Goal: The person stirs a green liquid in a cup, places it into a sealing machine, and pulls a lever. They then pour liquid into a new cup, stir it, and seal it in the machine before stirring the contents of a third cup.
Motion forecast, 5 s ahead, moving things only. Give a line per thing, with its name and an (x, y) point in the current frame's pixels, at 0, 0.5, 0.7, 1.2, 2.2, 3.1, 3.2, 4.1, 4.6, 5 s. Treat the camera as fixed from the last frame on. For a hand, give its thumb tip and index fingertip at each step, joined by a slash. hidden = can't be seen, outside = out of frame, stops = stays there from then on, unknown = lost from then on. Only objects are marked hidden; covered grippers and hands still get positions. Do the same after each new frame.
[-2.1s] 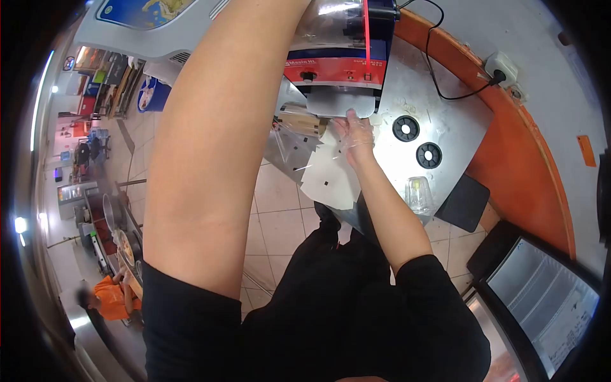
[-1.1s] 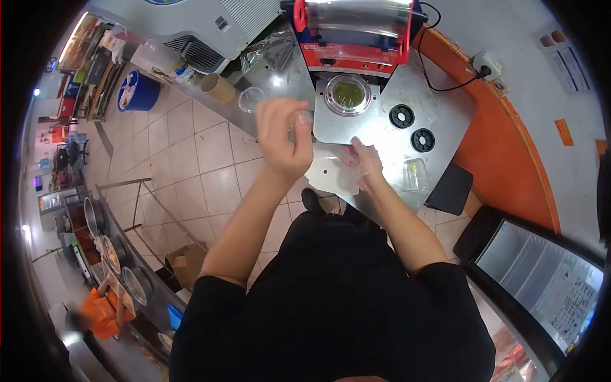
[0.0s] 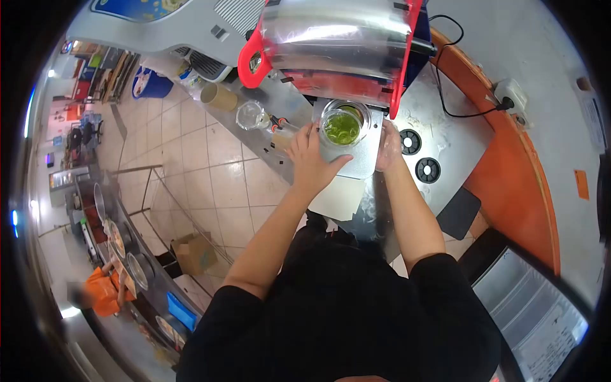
cup of green drink: (342, 128) (319, 141) (269, 151) (149, 142) (112, 141) (117, 127) (115, 129) (133, 120) (186, 105) (202, 89)
left hand: (348, 156)/(319, 122) (340, 152)/(314, 126) (298, 161)/(273, 132) (184, 150)/(162, 123) (135, 140)/(122, 123) (137, 131)/(125, 109) (134, 138)/(125, 111) (153, 125)/(136, 105) (199, 107)/(188, 97) (212, 94)/(199, 85)
right hand: (381, 116)/(360, 114) (392, 139)/(390, 130) (294, 187)/(282, 154) (159, 165)/(151, 140) (122, 159)/(108, 157) (115, 136)/(107, 133) (114, 138)/(110, 132) (131, 116)/(129, 114) (210, 111)/(214, 82) (200, 108)/(196, 84)

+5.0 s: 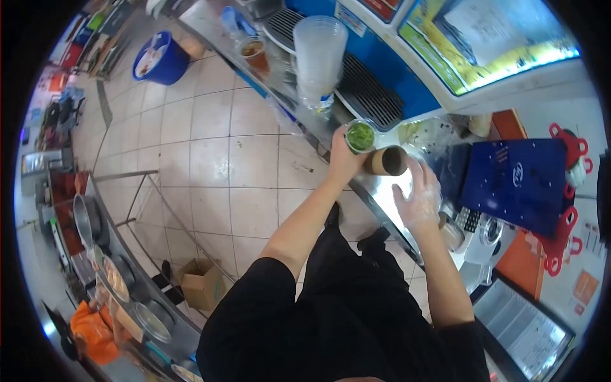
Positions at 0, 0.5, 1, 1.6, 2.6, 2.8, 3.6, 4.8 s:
cup of brown drink: (255, 54) (258, 54) (236, 72) (451, 277) (499, 233) (498, 237) (499, 231) hidden
metal sliding sealer tray: (485, 242) (485, 242) (485, 242) (485, 242) (485, 242) (485, 242) (490, 238) (484, 214)
roll of sealing film: (565, 251) (565, 251) (565, 251) (562, 251) (565, 232) (567, 237) (562, 223) (561, 253)
left hand: (368, 147)/(346, 123) (267, 65)/(244, 38) (243, 67)/(233, 51) (451, 287)/(468, 260) (500, 241)/(505, 226) (493, 249)/(499, 234) (476, 257)/(486, 242) (490, 229)/(490, 212)
right hand: (398, 186)/(411, 156) (438, 250)/(446, 238) (488, 276)/(498, 271) (551, 253)/(571, 238) (561, 233)/(560, 221) (574, 231)/(575, 221) (566, 209)/(566, 195) (557, 254)/(568, 247)

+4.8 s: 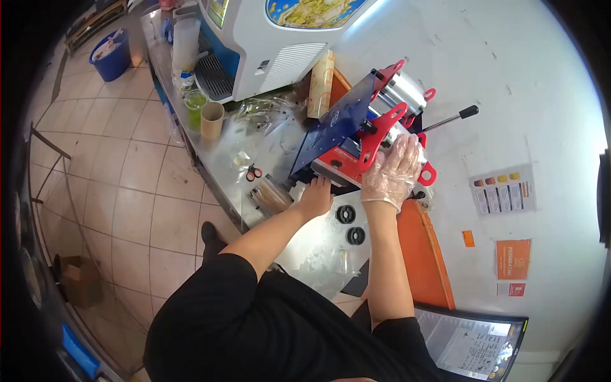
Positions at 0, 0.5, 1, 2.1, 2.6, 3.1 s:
black-handled sealer lever: (468, 113) (468, 113) (468, 113) hidden hidden (397, 222)
roll of sealing film: (399, 148) (400, 135) (410, 148) (413, 166) stops
left hand: (331, 196)/(326, 177) (392, 190)/(403, 183) (426, 144)/(420, 136) unknown
right hand: (388, 145)/(403, 133) (402, 119)/(402, 117) (472, 143)/(466, 138) unknown

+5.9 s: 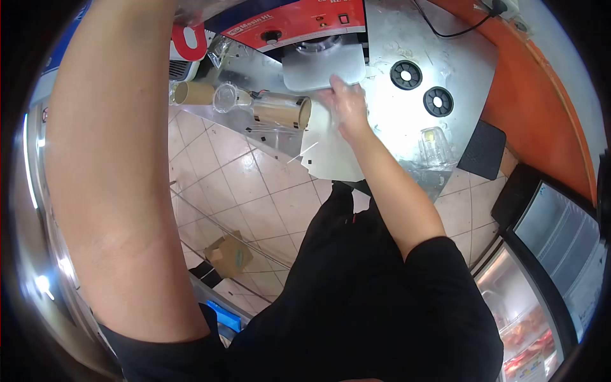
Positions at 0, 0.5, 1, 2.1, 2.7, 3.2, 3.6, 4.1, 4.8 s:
cup of brown drink: hidden (323, 65) (323, 65) (322, 118) (325, 176) (269, 213) (259, 224) (256, 224) (264, 204)

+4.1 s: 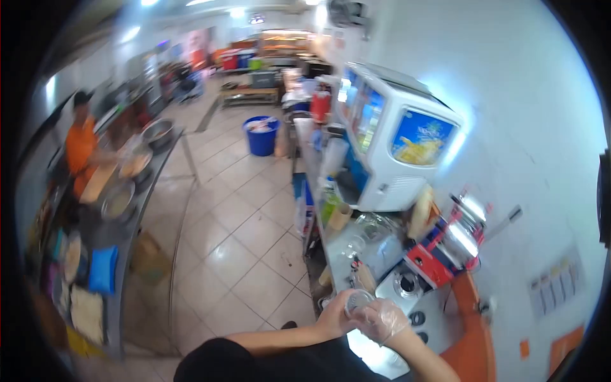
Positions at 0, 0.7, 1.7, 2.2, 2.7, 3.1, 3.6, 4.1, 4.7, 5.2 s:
cup of brown drink: (359, 306) (382, 302) (388, 307) (383, 335) stops
sleeve of clear plastic cups: (332, 162) (332, 162) (332, 162) (332, 162) (332, 162) (332, 162) (332, 161) (292, 203) (269, 228) (269, 228)
empty clear plastic cup: hidden hidden hidden hidden hidden hidden hidden hidden (296, 165) (284, 204)
empty clear plastic cup: hidden hidden hidden hidden hidden hidden hidden hidden (305, 156) (290, 197)
left hand: (365, 322)/(360, 292) (398, 316)/(399, 295) (391, 321)/(392, 291) (381, 342)/(387, 323) (363, 323)/(366, 317) (296, 227)/(296, 227) (340, 151)/(345, 133) (343, 146)/(343, 135) (303, 155)/(314, 146) (284, 197)/(297, 199)
right hand: (353, 322)/(359, 316) (392, 323)/(397, 321) (417, 301)/(419, 300) (397, 332)/(390, 333) (409, 336)/(420, 329) (328, 258)/(330, 254) (333, 159)/(351, 152) (339, 155)/(351, 151) (297, 164)/(312, 150) (283, 198)/(306, 188)

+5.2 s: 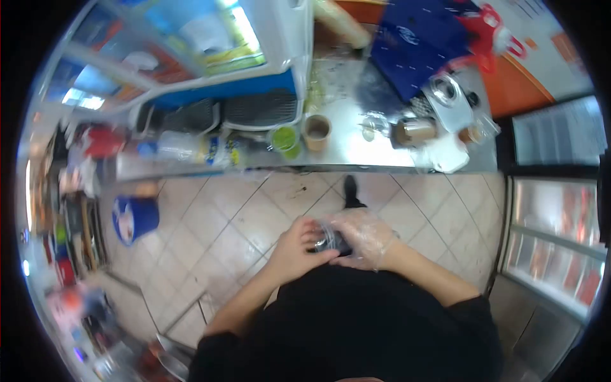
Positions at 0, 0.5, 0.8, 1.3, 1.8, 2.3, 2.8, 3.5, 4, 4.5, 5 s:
sleeve of clear plastic cups: (194, 148) (194, 148) (194, 148) (194, 148) (194, 148) (194, 148) (194, 148) (264, 213) (223, 250) (195, 159) (191, 158)
empty clear plastic cup: (320, 239) (392, 184) (352, 141) (358, 135) stops
empty clear plastic cup: (334, 241) (402, 181) (418, 174) (397, 160) (300, 230) (270, 207) (295, 197) (280, 195) (243, 226) (223, 148) (220, 152)
left hand: (334, 253)/(320, 221) (402, 190)/(378, 180) (365, 148)/(333, 134) (373, 143)/(341, 126) (318, 225)/(286, 223) (253, 237)/(228, 225) (233, 240)/(233, 248) (253, 216)/(249, 219) (213, 257)/(207, 256) (185, 166)/(163, 160) (187, 168)/(165, 163)
right hand: (337, 254)/(327, 215) (396, 208)/(386, 169) (410, 189)/(409, 159) (387, 176)/(389, 145) (323, 206)/(311, 191) (262, 205)/(270, 203) (295, 198)/(299, 198) (278, 195)/(279, 198) (244, 227)/(250, 225) (227, 158)/(230, 156) (222, 160)/(224, 159)

